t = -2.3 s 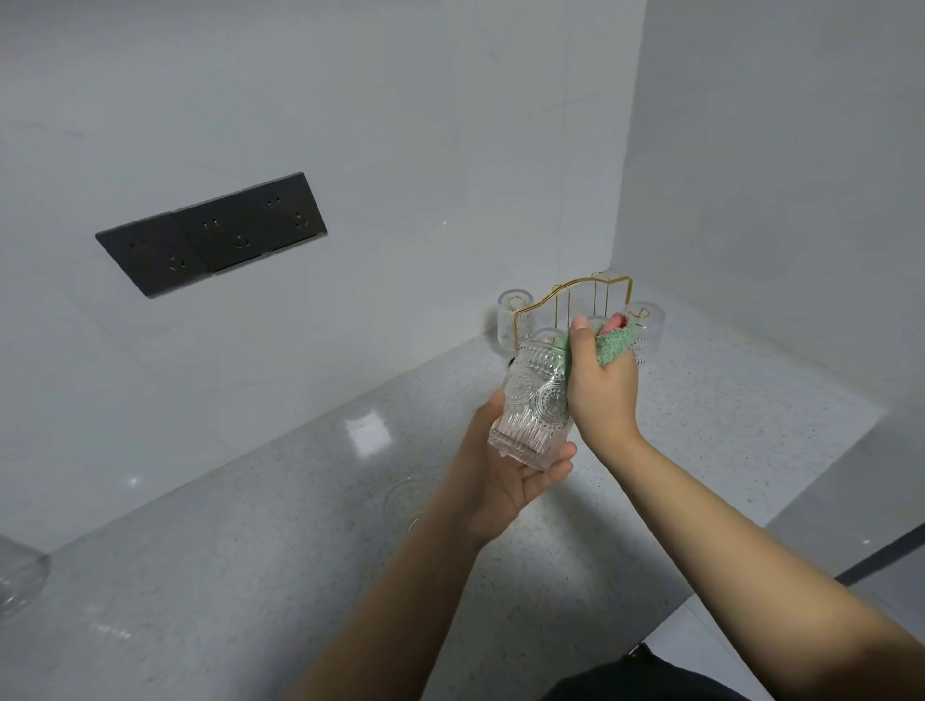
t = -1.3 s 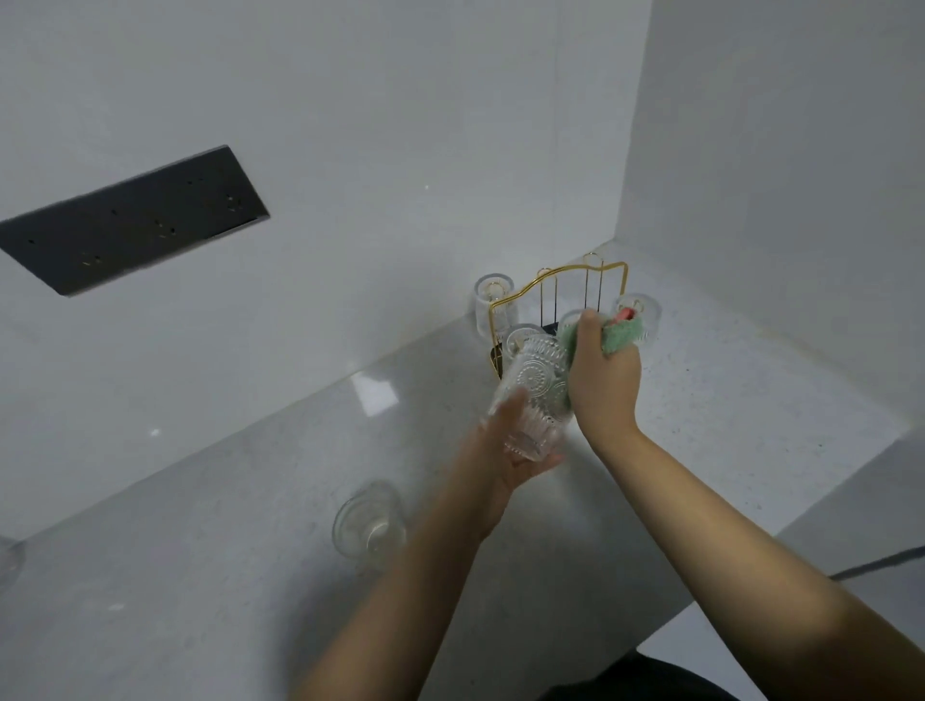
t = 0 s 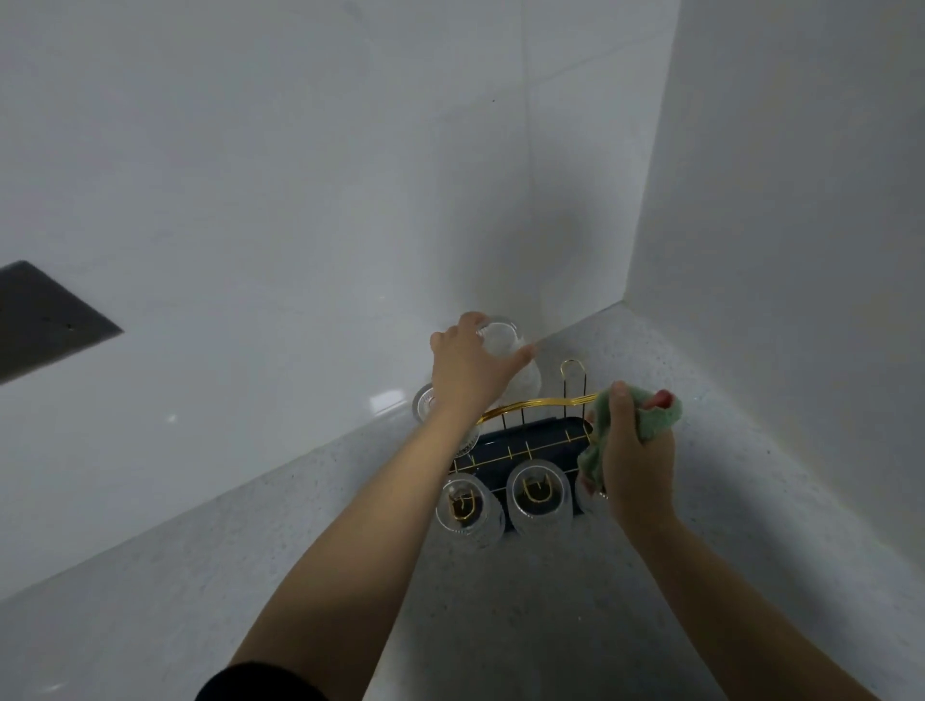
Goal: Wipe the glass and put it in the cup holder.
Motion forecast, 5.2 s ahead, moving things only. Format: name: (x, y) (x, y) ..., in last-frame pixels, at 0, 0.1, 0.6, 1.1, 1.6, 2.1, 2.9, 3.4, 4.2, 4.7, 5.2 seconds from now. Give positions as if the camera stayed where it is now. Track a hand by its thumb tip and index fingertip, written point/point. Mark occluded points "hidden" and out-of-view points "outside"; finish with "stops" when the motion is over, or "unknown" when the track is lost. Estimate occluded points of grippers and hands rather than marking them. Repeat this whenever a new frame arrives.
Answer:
clear ribbed drinking glass: (507, 358) (512, 370) (521, 403) (516, 403) (508, 405) stops
green and pink cleaning cloth: (636, 423) (637, 423) (625, 428) (624, 431) (578, 500) outside outside outside outside outside outside
left hand: (536, 338)/(489, 314) (534, 353)/(490, 327) (546, 384)/(488, 357) (542, 369)/(484, 358) (471, 429)/(461, 419) (348, 670)/(342, 647) outside/(246, 670) outside outside outside outside
right hand: (617, 384)/(593, 420) (618, 386)/(597, 424) (619, 389)/(600, 425) (619, 391)/(601, 426) (580, 442)/(560, 488) (435, 651)/(414, 682) outside outside outside outside outside

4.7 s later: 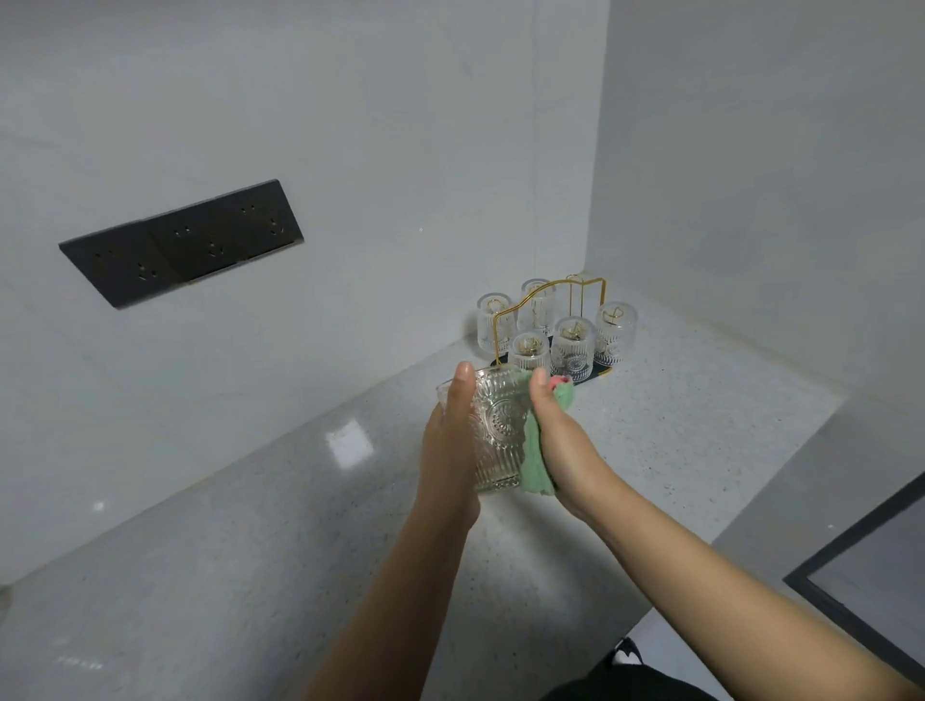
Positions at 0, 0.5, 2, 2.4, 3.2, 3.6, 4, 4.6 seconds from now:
clear ribbed drinking glass: (490, 429) (487, 417) (491, 399) (487, 393) (501, 470) (519, 430) (512, 432) (512, 426)
green and pink cleaning cloth: (538, 437) (532, 423) (541, 395) (526, 412) (549, 448) (564, 424) (558, 430) (558, 422)
left hand: (470, 359)/(504, 375) (497, 360)/(492, 399) (520, 374)/(502, 363) (508, 371)/(497, 363) (543, 418)/(560, 459) (503, 404)/(520, 401) (497, 379)/(536, 413) (510, 412)/(494, 392)
right hand: (526, 364)/(493, 384) (534, 355)/(525, 331) (542, 330)/(499, 333) (531, 343)/(533, 314) (540, 501)/(504, 490) (543, 418)/(499, 420) (518, 456)/(493, 443) (519, 411)/(488, 411)

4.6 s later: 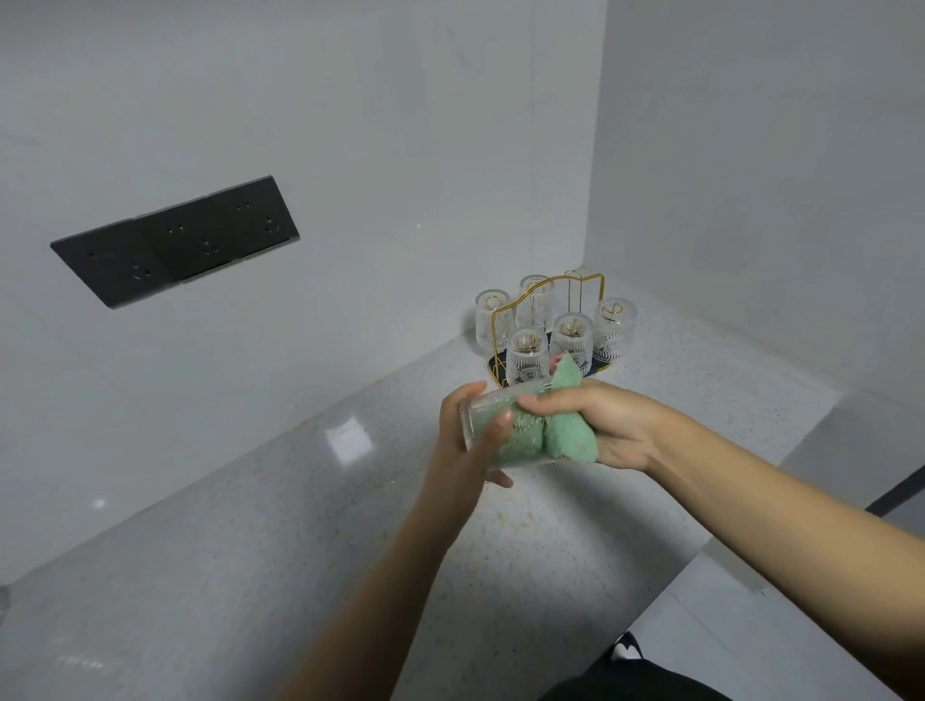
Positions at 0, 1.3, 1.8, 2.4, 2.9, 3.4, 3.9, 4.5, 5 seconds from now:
clear ribbed drinking glass: (510, 426) (516, 428) (515, 424) (516, 437) (511, 439) (523, 440) (527, 480) (501, 403) (485, 399)
green and pink cleaning cloth: (556, 422) (558, 418) (567, 416) (562, 426) (556, 424) (572, 417) (568, 397) (588, 403) (542, 421)
left hand: (508, 412)/(493, 391) (508, 400)/(517, 406) (520, 422)/(503, 397) (503, 395)/(548, 409) (494, 400)/(537, 422) (499, 408)/(547, 440) (546, 444)/(568, 439) (498, 372)/(510, 368) (493, 366)/(501, 360)
right hand: (518, 411)/(487, 411) (517, 431)/(497, 419) (523, 421)/(498, 410) (530, 467)/(499, 452) (522, 459)/(500, 447) (549, 453)/(517, 438) (526, 433)/(535, 419) (563, 369)/(523, 368) (558, 359)/(518, 373)

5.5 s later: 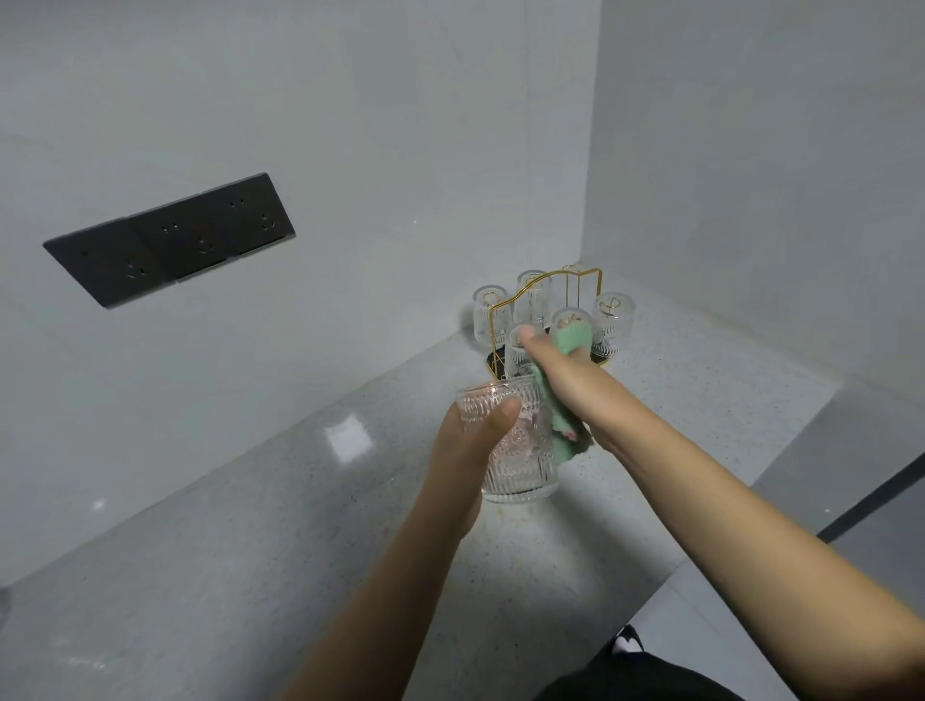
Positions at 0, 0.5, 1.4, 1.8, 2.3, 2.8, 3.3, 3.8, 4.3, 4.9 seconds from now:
clear ribbed drinking glass: (510, 439) (509, 440) (523, 413) (522, 405) (525, 399) (546, 389) (569, 364) (602, 319) (601, 290) (574, 240)
green and pink cleaning cloth: (561, 397) (557, 442) (540, 386) (545, 378) (552, 369) (574, 363) (600, 333) (627, 288) (634, 262) (650, 265)
left hand: (520, 401)/(534, 393) (518, 385)/(534, 385) (533, 407)/(537, 402) (528, 404)/(525, 391) (536, 406)/(519, 393) (534, 376)/(548, 382) (551, 341)/(582, 359) (586, 295)/(620, 311) (594, 269)/(601, 280) (591, 205)/(553, 209)
right hand: (510, 325)/(519, 342) (522, 331)/(505, 371) (545, 305)/(556, 379) (560, 303)/(563, 370) (565, 303)/(575, 367) (590, 302)/(592, 364) (613, 286)/(622, 332) (639, 249)/(640, 288) (648, 220)/(635, 270) (664, 227)/(646, 256)

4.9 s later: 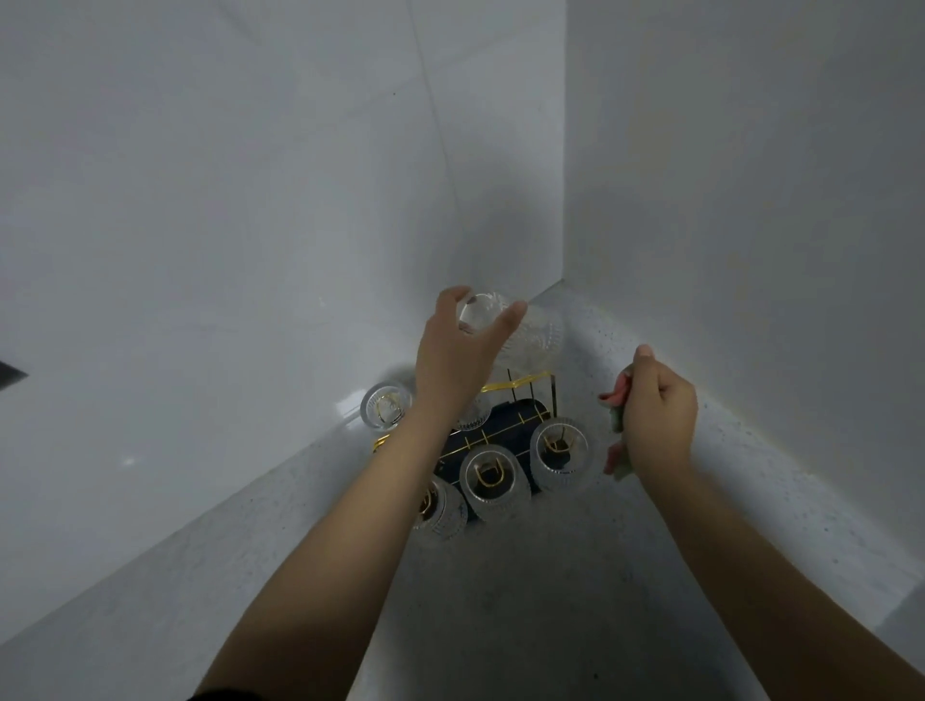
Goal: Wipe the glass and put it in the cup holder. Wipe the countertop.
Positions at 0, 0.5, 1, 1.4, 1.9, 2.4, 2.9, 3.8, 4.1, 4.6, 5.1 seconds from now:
clear ribbed drinking glass: (509, 330) (523, 352) (522, 367) (500, 350) stops
green and pink cleaning cloth: (616, 415) (609, 413) (598, 425) (586, 426) (595, 435) (562, 495) (348, 668) outside outside (333, 614) (368, 680)
left hand: (518, 301)/(469, 285) (548, 332)/(502, 307) (550, 340)/(496, 323) (549, 367)/(539, 376) (537, 337)/(532, 347) (527, 432)/(536, 439) (318, 652)/(314, 679) outside outside (327, 644)/(315, 591) outside/(345, 642)
right hand: (650, 345)/(611, 394) (633, 354)/(604, 399) (615, 365)/(589, 405) (601, 366)/(576, 407) (615, 366)/(582, 410) (565, 418)/(538, 423) (365, 610)/(358, 619) outside outside/(353, 694) (339, 632)/(348, 577) (383, 690)/(402, 635)

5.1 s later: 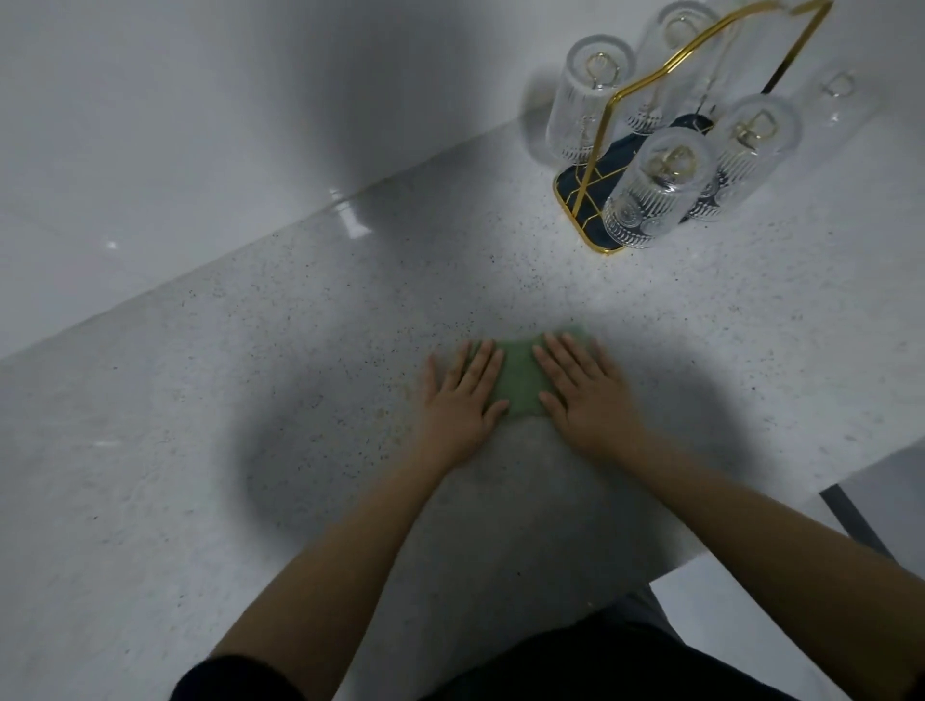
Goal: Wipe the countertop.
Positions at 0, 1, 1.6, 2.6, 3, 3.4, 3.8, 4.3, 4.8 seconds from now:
green and pink cleaning cloth: (520, 376) (749, 266) (731, 367) (692, 430) (697, 430) (705, 407) (703, 407) (886, 311) outside
left hand: (513, 393)/(493, 344) (724, 284)/(721, 236) (719, 396)/(696, 344) (652, 472)/(654, 455) (648, 471)/(643, 469) (703, 353)/(689, 369) (699, 374)/(689, 375) (891, 268)/(872, 271) outside
right hand: (542, 381)/(546, 349) (766, 281)/(775, 242) (759, 377)/(754, 337) (690, 502)/(696, 494) (704, 487)/(700, 485) (753, 393)/(747, 394) (725, 393)/(747, 390) (914, 306)/outside outside

